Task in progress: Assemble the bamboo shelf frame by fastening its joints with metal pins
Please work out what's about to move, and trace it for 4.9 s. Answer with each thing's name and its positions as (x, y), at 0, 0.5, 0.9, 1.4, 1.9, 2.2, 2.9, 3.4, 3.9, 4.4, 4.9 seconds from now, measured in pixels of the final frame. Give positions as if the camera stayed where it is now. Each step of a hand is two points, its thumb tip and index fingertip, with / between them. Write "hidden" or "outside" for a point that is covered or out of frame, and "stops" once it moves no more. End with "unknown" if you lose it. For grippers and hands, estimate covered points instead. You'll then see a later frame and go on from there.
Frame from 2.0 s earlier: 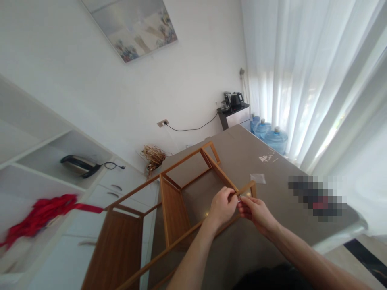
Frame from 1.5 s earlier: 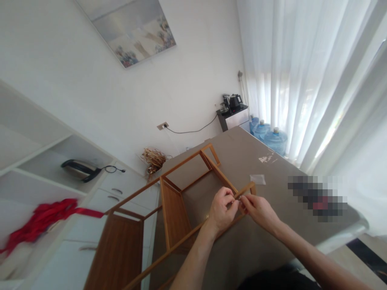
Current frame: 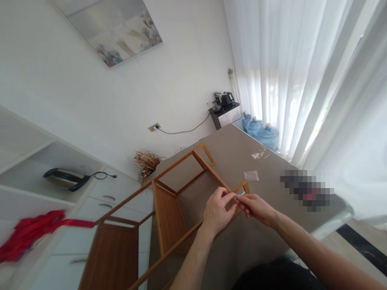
small silver hex key: (241, 194) (236, 193) (237, 195) (233, 197) hidden hidden hidden (241, 192) (243, 190) (240, 189) (241, 193)
left hand: (236, 204)/(237, 198) (231, 206)/(235, 191) (229, 207)/(233, 188) (229, 207)/(233, 189) (231, 202)/(231, 206) (230, 201)/(231, 205) (232, 201)/(233, 202) (233, 202)/(236, 198) (231, 200)/(233, 201) (227, 199)/(231, 199) (227, 199)/(231, 198)
right hand: (236, 196)/(239, 205) (236, 197)/(237, 199) (238, 199)/(235, 196) (234, 198)/(237, 208) (233, 196)/(232, 202) (237, 198)/(239, 206) (236, 199)/(237, 206) (235, 193)/(235, 204) (235, 196)/(246, 208) (234, 195)/(235, 207) (233, 193)/(232, 206)

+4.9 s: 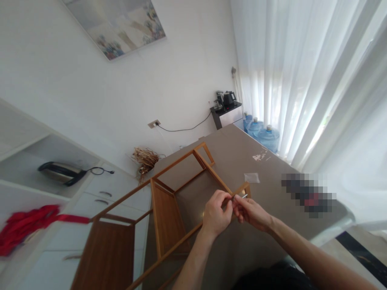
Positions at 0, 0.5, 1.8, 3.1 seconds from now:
right hand: (236, 196)/(233, 210) (240, 202)/(240, 205) (237, 202)/(239, 209) (234, 198)/(230, 211)

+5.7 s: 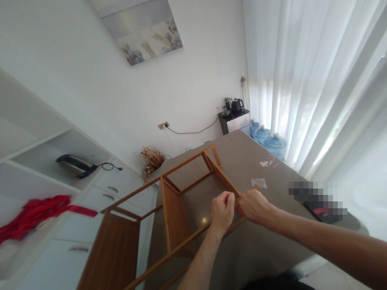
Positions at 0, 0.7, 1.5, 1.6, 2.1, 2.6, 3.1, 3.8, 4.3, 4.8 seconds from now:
bamboo three-tier shelf frame: (174, 213) (180, 207) (183, 206) (181, 208) (178, 212) (178, 214) (178, 215) (177, 215) (175, 217) (163, 228)
small silver hex key: hidden (244, 199) (246, 200) (245, 200) (246, 200) (245, 201) (245, 199) (251, 172) (236, 176) (238, 168)
left hand: (231, 195)/(235, 205) (232, 194)/(235, 202) (233, 195)/(237, 201) (234, 195)/(237, 201) (240, 202)/(240, 204) (241, 203)/(241, 208) (241, 203)/(241, 208) (237, 209)/(232, 213) (225, 218)/(219, 221) (196, 185)/(183, 194)

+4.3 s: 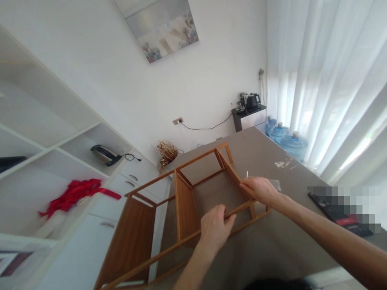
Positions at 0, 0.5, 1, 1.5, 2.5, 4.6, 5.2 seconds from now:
bamboo three-tier shelf frame: (186, 208) (175, 216) (173, 194) (171, 209) (163, 209) (161, 215) (160, 219)
small silver hex key: (247, 175) (251, 167) (255, 157) (242, 152) hidden hidden hidden
left hand: (233, 215)/(228, 217) (207, 180)/(193, 188) (242, 202)/(232, 187) (237, 203)/(227, 201) (235, 208)/(227, 207) (257, 202)/(238, 199) (255, 202)/(238, 199)
right hand: (242, 187)/(241, 183) (276, 173)/(270, 176) (254, 146)/(254, 154) (243, 168)/(241, 172) (254, 182)/(261, 191) unknown

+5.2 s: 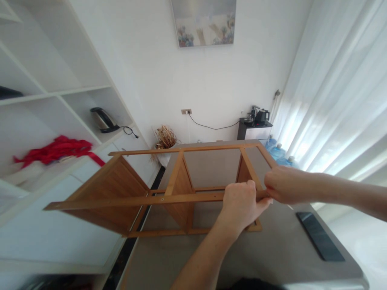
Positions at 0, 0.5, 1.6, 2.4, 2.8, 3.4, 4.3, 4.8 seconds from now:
bamboo three-tier shelf frame: (180, 193) (188, 191) (210, 184) (194, 187) (192, 186) (193, 186) (196, 184) (197, 183)
small silver hex key: hidden (287, 205) (277, 181) (271, 185) (267, 187) (266, 189) (264, 186) (270, 185)
left hand: (273, 201)/(253, 195) (300, 211)/(284, 208) (276, 186)/(271, 203) (268, 182)/(264, 197) (264, 184)/(260, 196) (263, 186)/(257, 195) (261, 185)/(255, 188) (267, 182)/(261, 189)
right hand: (270, 191)/(282, 200) (281, 196)/(291, 202) (347, 189)/(333, 186) (279, 187)/(277, 194) (276, 189)/(277, 197) (275, 192)/(279, 199) (273, 188)/(278, 195) (279, 187)/(280, 195)

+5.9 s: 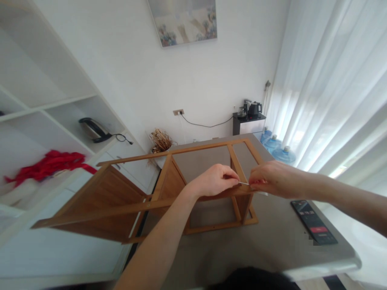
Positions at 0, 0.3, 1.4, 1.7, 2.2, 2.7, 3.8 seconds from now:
bamboo three-tier shelf frame: (170, 194) (170, 194) (170, 194) (169, 193) (168, 190) (172, 183) (179, 174)
small silver hex key: (244, 184) (247, 184) (251, 189) (252, 190) (250, 186) hidden hidden
left hand: (239, 182)/(240, 186) (239, 182)/(241, 185) (231, 188)/(228, 196) (235, 195)/(225, 201) (234, 196)/(224, 197) (233, 194)/(224, 196) (234, 193)/(225, 193)
right hand: (253, 184)/(261, 192) (254, 185)/(249, 188) unknown

